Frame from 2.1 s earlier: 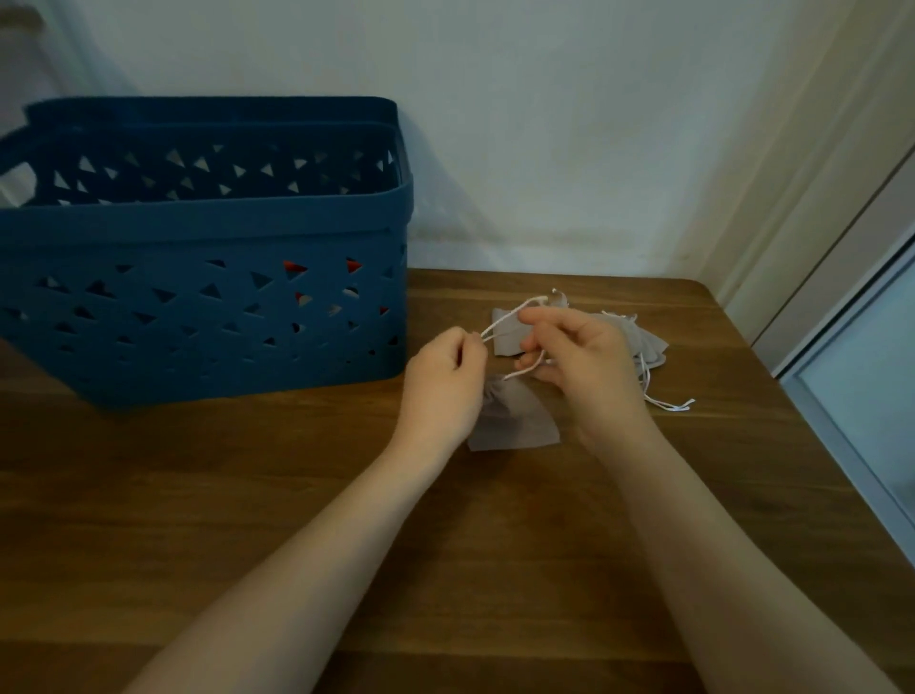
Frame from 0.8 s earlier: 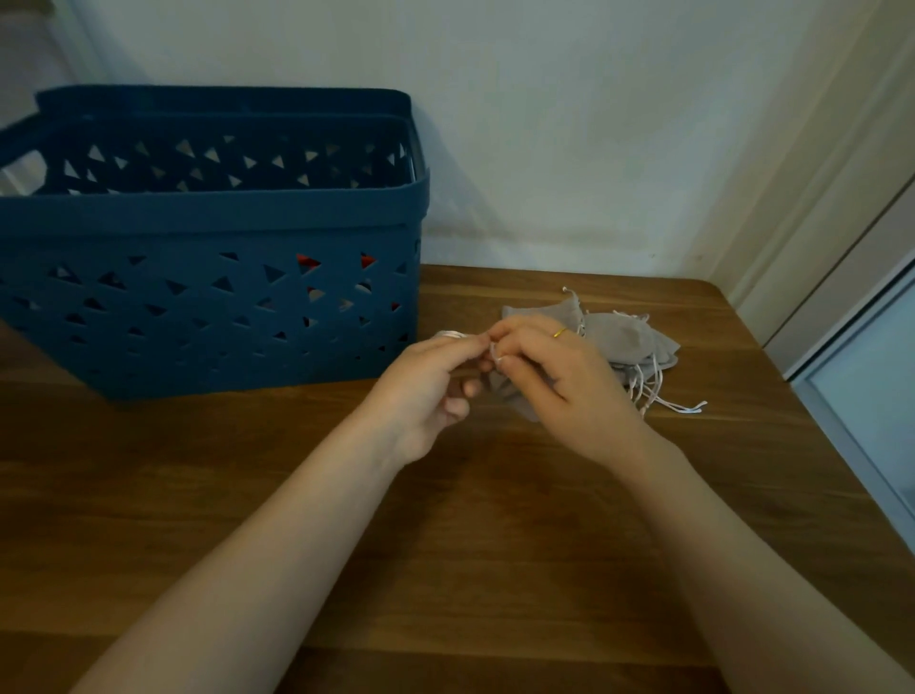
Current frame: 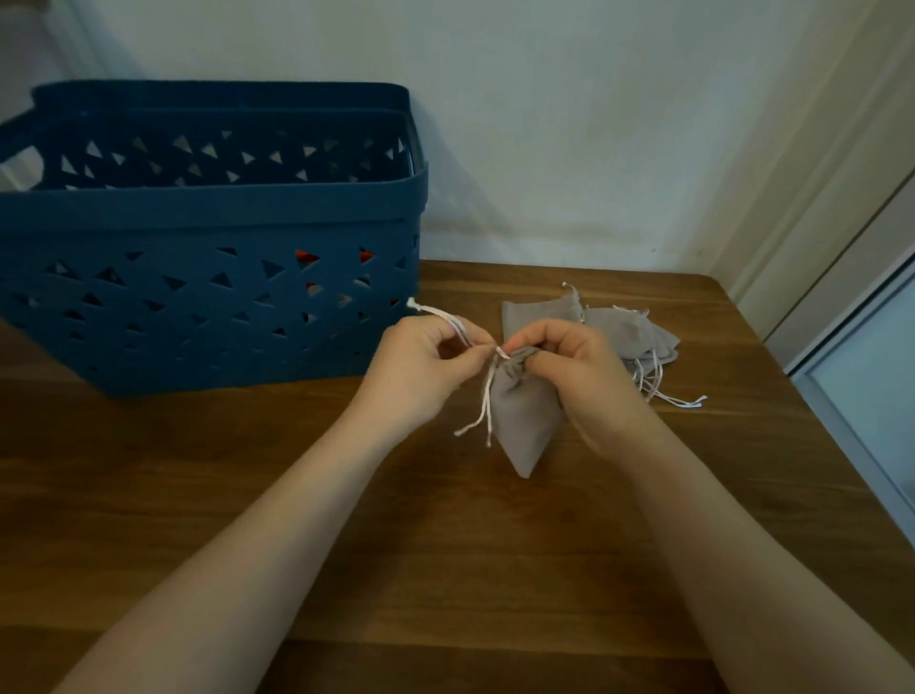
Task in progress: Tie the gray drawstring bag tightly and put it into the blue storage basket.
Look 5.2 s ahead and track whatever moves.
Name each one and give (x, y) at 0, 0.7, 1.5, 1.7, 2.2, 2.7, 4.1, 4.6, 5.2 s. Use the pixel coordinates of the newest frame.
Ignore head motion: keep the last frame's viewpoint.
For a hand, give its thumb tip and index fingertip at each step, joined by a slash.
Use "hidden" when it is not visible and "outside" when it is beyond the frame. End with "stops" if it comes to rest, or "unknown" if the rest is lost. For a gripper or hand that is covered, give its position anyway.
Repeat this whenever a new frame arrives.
gray drawstring bag: (523, 411) (488, 416) (495, 430) (532, 405) (485, 388) (504, 405) (513, 369) (519, 359) (528, 366)
left hand: (492, 348)/(505, 348) (489, 326)/(485, 325) (490, 349)/(489, 375) (465, 339)/(455, 384) (487, 283)/(480, 329) (514, 342)/(525, 354) (490, 335)/(513, 364) (493, 353)/(507, 358) (498, 360)/(501, 367)
right hand: (515, 356)/(499, 355) (484, 347)/(472, 335) (545, 307)/(553, 355) (589, 290)/(576, 325) (492, 326)/(473, 334) (509, 315)/(489, 326) (500, 334)/(499, 340) (499, 375)/(504, 376) (499, 352)/(483, 344)

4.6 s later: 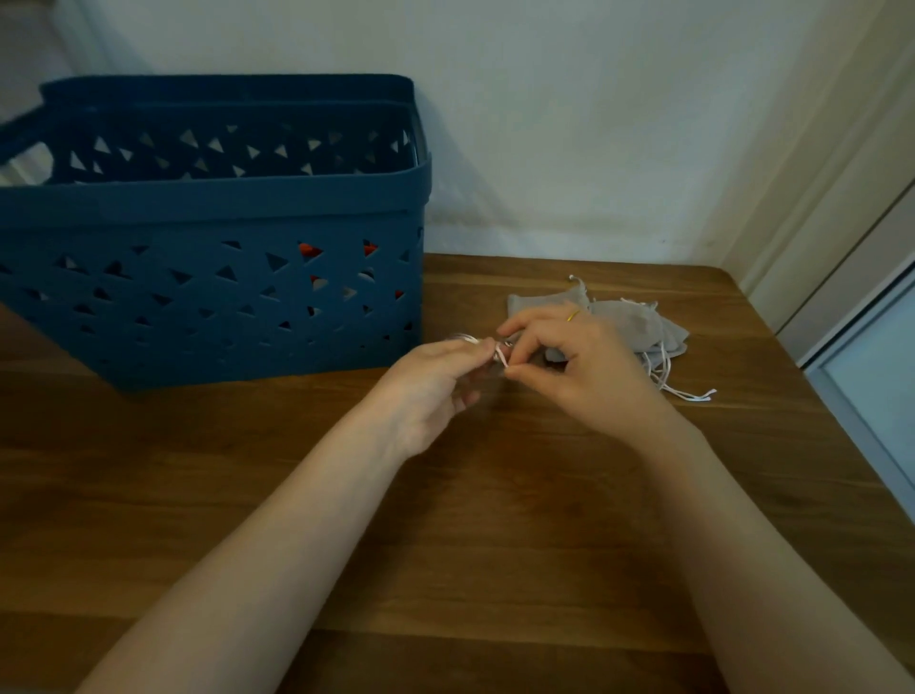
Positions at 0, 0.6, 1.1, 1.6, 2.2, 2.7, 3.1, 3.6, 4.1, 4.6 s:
gray drawstring bag: (523, 352) (533, 359) (532, 396) (516, 390) (514, 403) (528, 387) (530, 392) (533, 388) (515, 360) (488, 260)
left hand: (497, 346)/(512, 351) (503, 353)/(506, 360) (490, 334)/(486, 334) (495, 322)/(484, 313) (502, 339)/(487, 338) (494, 322)/(498, 345) (504, 333)/(509, 361) (504, 333)/(512, 359) (491, 316)/(500, 344) (462, 243)/(453, 259)
right hand: (503, 368)/(508, 369) (503, 345)/(487, 337) (517, 321)/(503, 330) (497, 321)/(482, 322) (494, 335)/(479, 353) (515, 321)/(500, 321) (516, 323)/(525, 335) (520, 325)/(499, 309) (514, 330)/(510, 315) (515, 214)/(527, 210)

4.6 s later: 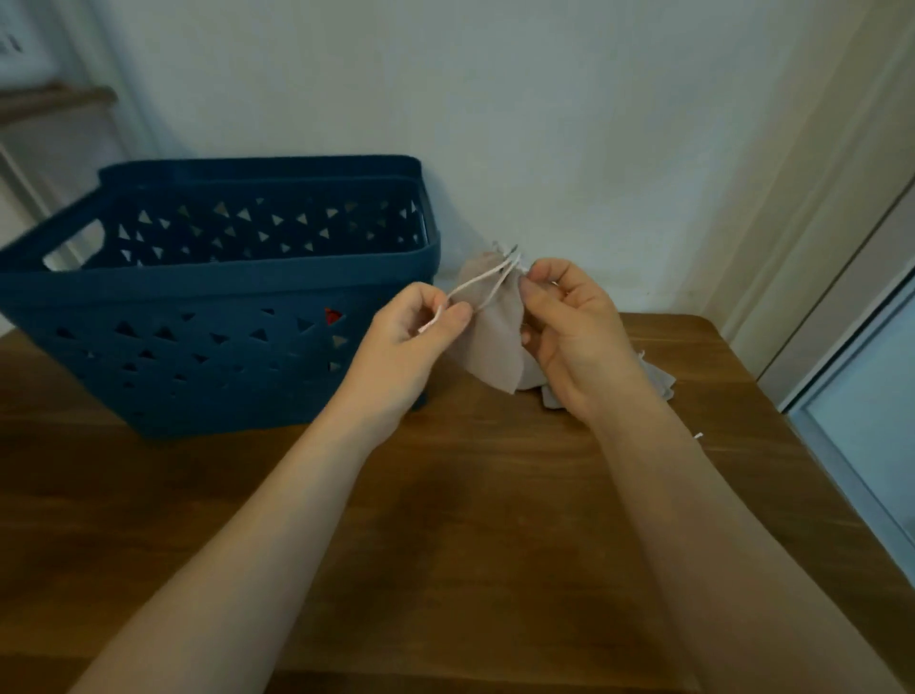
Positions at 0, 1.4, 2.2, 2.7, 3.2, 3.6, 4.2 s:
gray drawstring bag: hidden (542, 366) (518, 428) (529, 400) (531, 418) (529, 436) (527, 450)
left hand: (468, 308)/(460, 321) (526, 351)/(529, 355) (511, 374)/(480, 407) (455, 348)/(455, 373) (432, 344)/(440, 374) (508, 321)/(511, 370) (542, 397)/(542, 384)
right hand: (513, 282)/(523, 280) (569, 359)/(575, 368) (537, 399)/(565, 413) (616, 323)/(628, 385) (626, 338)/(613, 364) (516, 345)/(511, 389) (533, 348)/(512, 356)

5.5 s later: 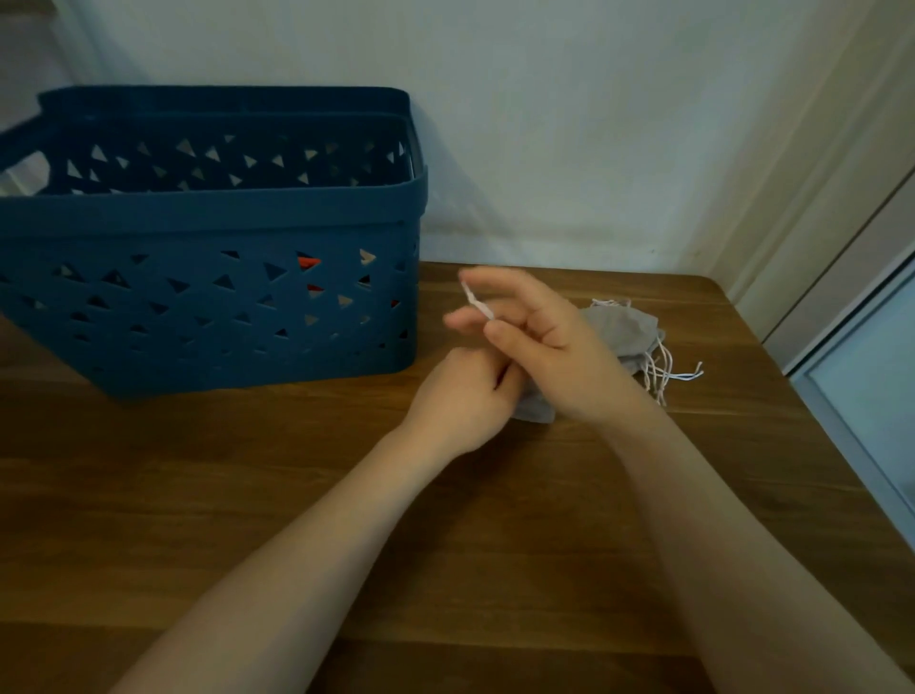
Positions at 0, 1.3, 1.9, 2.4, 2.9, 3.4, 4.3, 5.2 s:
gray drawstring bag: (533, 406) (523, 389) (523, 407) (517, 418) (508, 404) (501, 400) (541, 405) (495, 390)
left hand: (528, 353)/(528, 380) (511, 345)/(522, 349) (490, 331)/(488, 326) (502, 343)/(500, 344) (498, 345)/(509, 349) (466, 332)/(472, 333) (519, 366)/(527, 395) (470, 332)/(492, 350)
right hand: (489, 322)/(460, 277) (516, 340)/(496, 342) (501, 330)/(501, 309) (496, 351)/(499, 353) (544, 324)/(535, 356) (580, 293)/(573, 329) (517, 301)/(499, 334) (482, 359)/(474, 354)

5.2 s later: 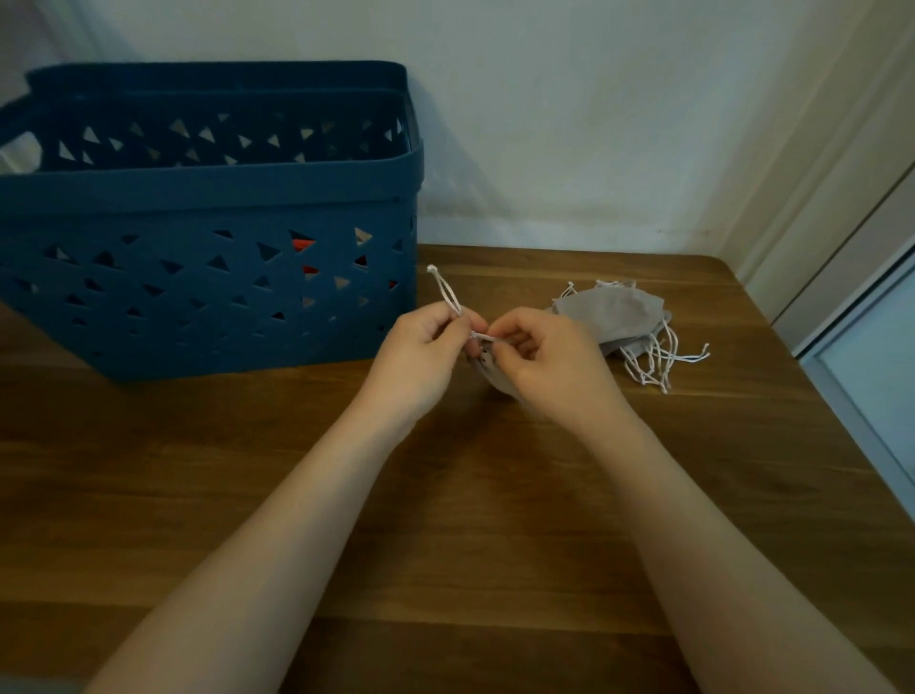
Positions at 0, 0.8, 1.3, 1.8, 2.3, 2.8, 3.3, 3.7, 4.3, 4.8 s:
gray drawstring bag: (495, 372) (492, 409) (520, 405) (484, 393) (515, 386) (523, 366) (489, 369) (516, 393) (496, 395) (484, 297)
left hand: (469, 313)/(491, 332) (483, 319)/(486, 308) (490, 339)/(500, 331) (477, 330)/(494, 325) (498, 345)/(500, 330) (475, 336)/(476, 345) (472, 326)/(475, 307) (513, 341)/(520, 331) (488, 342)/(491, 331) (466, 246)/(456, 230)
right hand: (482, 341)/(473, 336) (481, 335)/(478, 336) (501, 324)/(511, 304) (489, 338)/(480, 334) (497, 326)/(485, 338) (509, 330)/(509, 327) (493, 322)/(490, 328) (510, 314)/(513, 294) (503, 328)/(503, 320) (508, 244)/(512, 236)

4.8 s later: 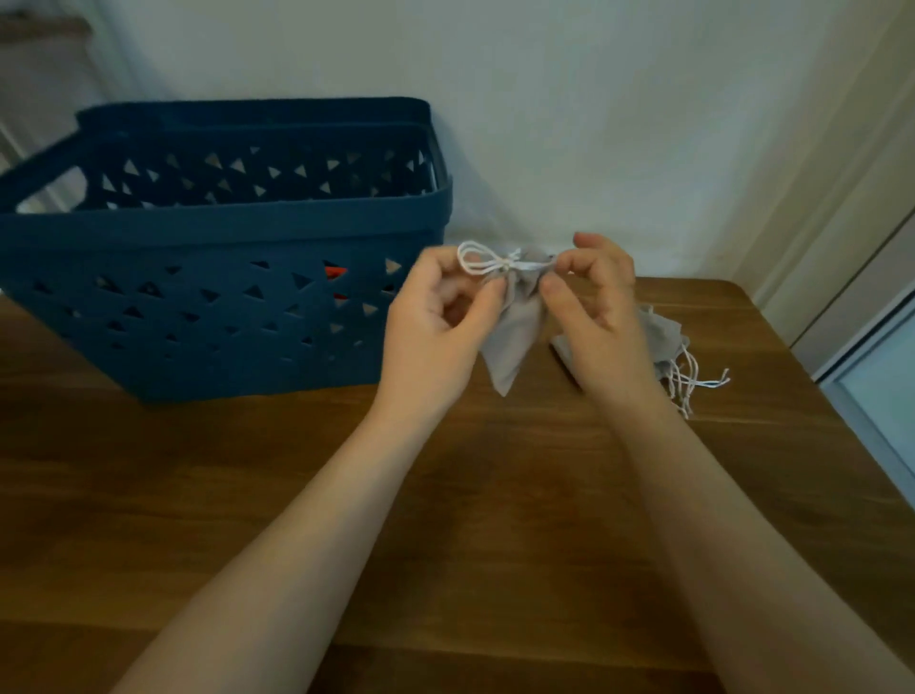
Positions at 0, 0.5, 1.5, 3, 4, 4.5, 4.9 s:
gray drawstring bag: (512, 326) (376, 133) hidden hidden hidden hidden hidden
gray drawstring bag: (656, 336) (656, 336) (626, 334) (561, 347) (557, 401) (556, 402) (569, 423)
left hand: (495, 277)/(487, 263) (323, 64)/(339, 84) (538, 325)/(554, 342) (491, 274)/(493, 298) (508, 276)/(543, 314) (563, 336)/(566, 323) (539, 344)/(560, 364)
right hand: (535, 275)/(539, 268) (485, 149)/(459, 138) (677, 331)/(673, 312) (684, 282)/(672, 314) (566, 310)/(541, 321) (565, 297)/(543, 311) (574, 313)/(549, 309)

